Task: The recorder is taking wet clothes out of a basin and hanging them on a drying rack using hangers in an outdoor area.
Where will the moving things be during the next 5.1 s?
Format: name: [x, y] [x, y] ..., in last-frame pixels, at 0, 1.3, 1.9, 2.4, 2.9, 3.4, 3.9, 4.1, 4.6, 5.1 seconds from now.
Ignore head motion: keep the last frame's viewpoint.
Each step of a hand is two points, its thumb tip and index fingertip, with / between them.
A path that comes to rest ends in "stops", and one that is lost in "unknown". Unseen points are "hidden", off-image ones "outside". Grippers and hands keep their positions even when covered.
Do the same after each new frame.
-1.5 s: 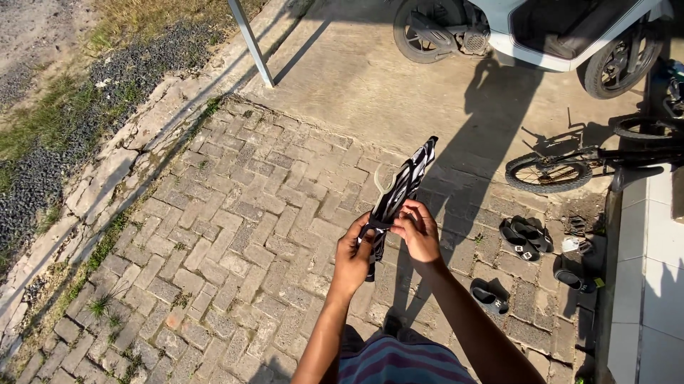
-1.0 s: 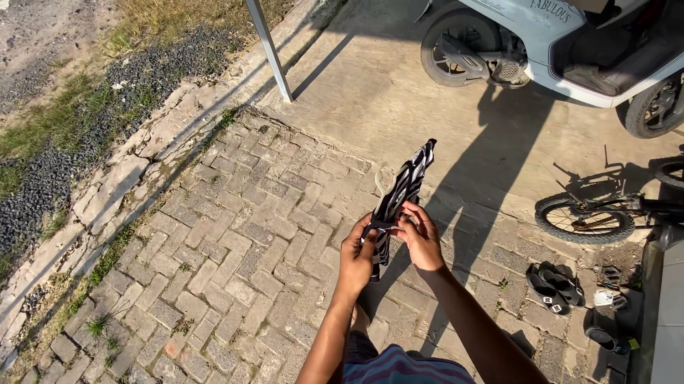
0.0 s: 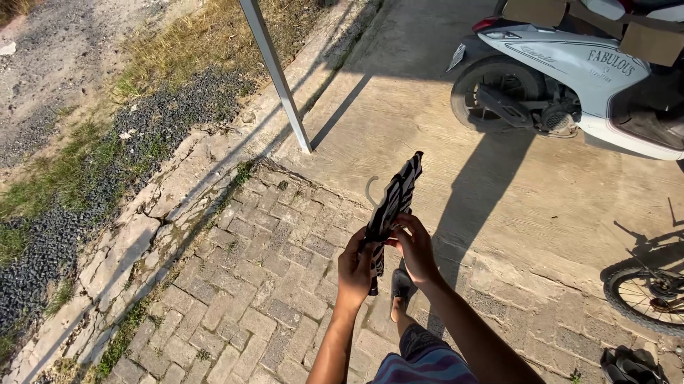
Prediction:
black and white striped shirt on a hanger: [394, 203] [345, 23] outside outside outside outside outside outside outside hidden
left hand: [368, 244]/[373, 226] [319, 33]/[321, 24] outside outside outside outside [325, 13]/[321, 2] [339, 33]/[342, 23] [392, 71]/[404, 64] [464, 183]/[485, 181]
right hand: [397, 230]/[395, 217] [349, 51]/[349, 46] outside outside outside outside outside [345, 23]/[356, 13] [403, 85]/[417, 72] [474, 213]/[498, 209]

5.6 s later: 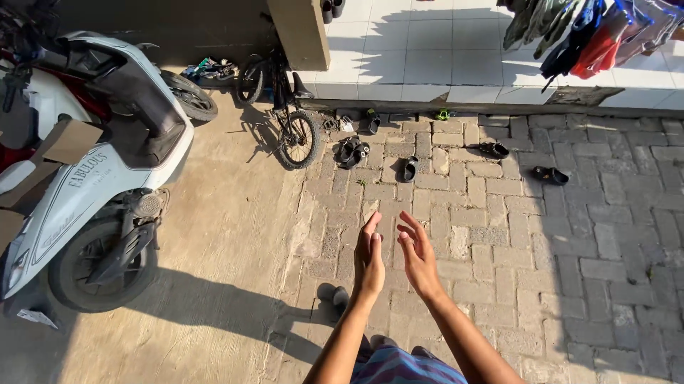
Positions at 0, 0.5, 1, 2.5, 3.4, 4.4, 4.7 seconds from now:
left hand: [374, 234]/[375, 214] [481, 169]/[488, 156] [590, 139]/[596, 137] outside outside outside outside
right hand: [403, 235]/[403, 214] [503, 183]/[510, 169] [601, 164]/[613, 156] outside outside outside outside

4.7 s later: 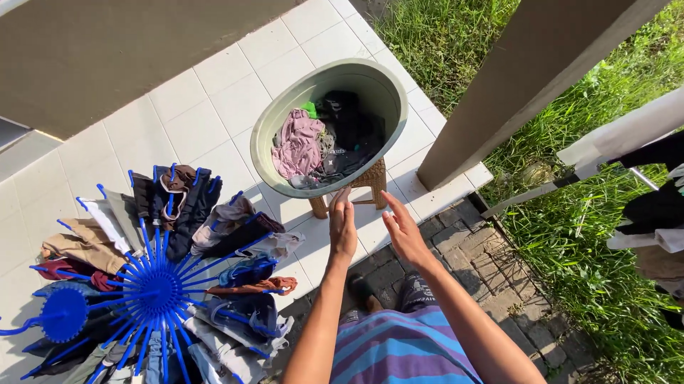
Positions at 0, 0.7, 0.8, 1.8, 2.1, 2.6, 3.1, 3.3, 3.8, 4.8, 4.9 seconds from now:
small gray pants: [327, 146] [327, 146] [327, 146] [327, 146] [327, 146] [324, 150] [332, 151] [332, 128] [325, 111] [353, 144] [359, 142]
left hand: [347, 204]/[349, 189] [350, 171]/[344, 167] [349, 171]/[343, 168] [343, 173]/[339, 169] [337, 176]/[334, 172] [332, 178]/[331, 175] [332, 180]/[333, 176] [332, 180]/[333, 175] [340, 138]/[307, 125] [325, 144]/[333, 135] [331, 144]/[334, 133]
right hand: [385, 214]/[383, 191] [361, 139]/[356, 135] [355, 136]/[350, 132] [354, 139]/[350, 131] [325, 163]/[318, 155] [324, 155]/[320, 148] [340, 155]/[341, 151] [345, 134]/[346, 135] [337, 90]/[331, 91] [362, 117]/[367, 127] [365, 105]/[371, 121]

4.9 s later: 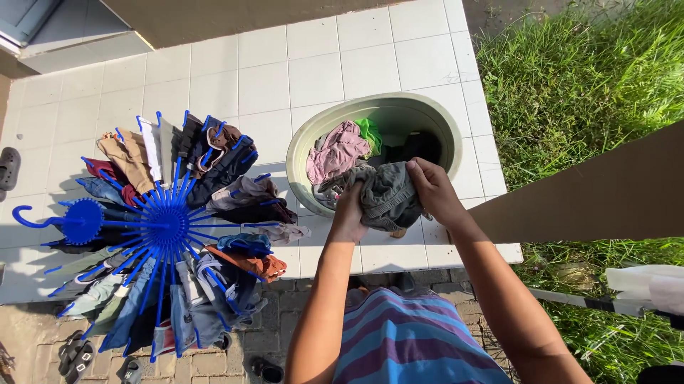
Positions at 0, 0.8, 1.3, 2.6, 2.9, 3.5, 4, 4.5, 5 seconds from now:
small gray pants: [386, 194] [416, 230] [390, 258] outside outside outside outside outside outside
left hand: [361, 180]/[370, 170] [395, 228]/[399, 214] [323, 237]/[340, 223] [440, 342]/[447, 348] outside outside outside outside outside
right hand: [406, 166]/[405, 182] [426, 227]/[418, 205] [468, 248]/[453, 217] outside outside outside outside outside outside

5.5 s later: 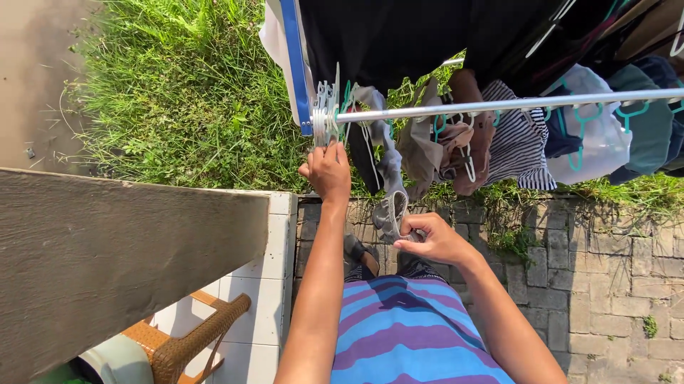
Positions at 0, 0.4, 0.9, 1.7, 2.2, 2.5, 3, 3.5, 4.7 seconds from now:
small gray pants: [392, 217] [406, 229] [435, 211] [502, 292] [508, 284] [480, 281] [407, 347] outside outside
white plastic hanger: [337, 107] [350, 131] [342, 187] [465, 256] [467, 272] [444, 270] [383, 322] outside outside
left hand: [340, 145]/[336, 145] [342, 156]/[341, 151] [306, 204]/[307, 199] [447, 259]/[449, 253] [448, 282]/[438, 267] [368, 281]/[373, 277] [370, 362]/[362, 354] outside outside
right hand: [396, 246]/[411, 238] [415, 252]/[430, 242] [446, 237]/[457, 227] [497, 281]/[494, 266] [498, 274]/[490, 252] [483, 272]/[473, 255] [422, 320]/[409, 304] outside/[368, 367] outside

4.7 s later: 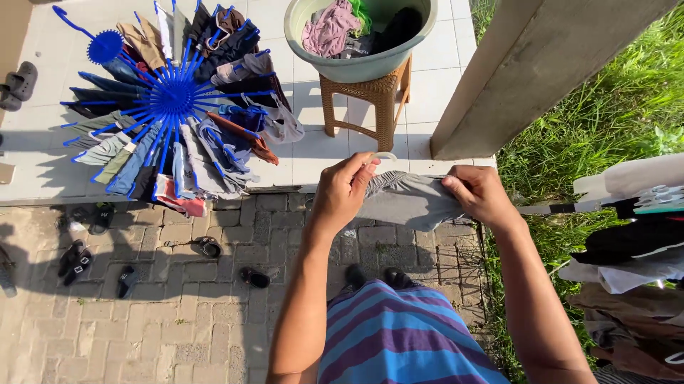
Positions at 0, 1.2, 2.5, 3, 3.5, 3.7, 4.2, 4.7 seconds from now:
small gray pants: [411, 199] [208, 325] outside outside outside outside outside outside
white plastic hanger: [385, 160] [141, 340] outside outside outside outside outside outside
left hand: [371, 163]/[373, 157] [138, 356]/[143, 343] outside outside outside outside outside outside
right hand: [444, 178]/[459, 190] [329, 256]/[311, 236] outside outside outside outside outside outside

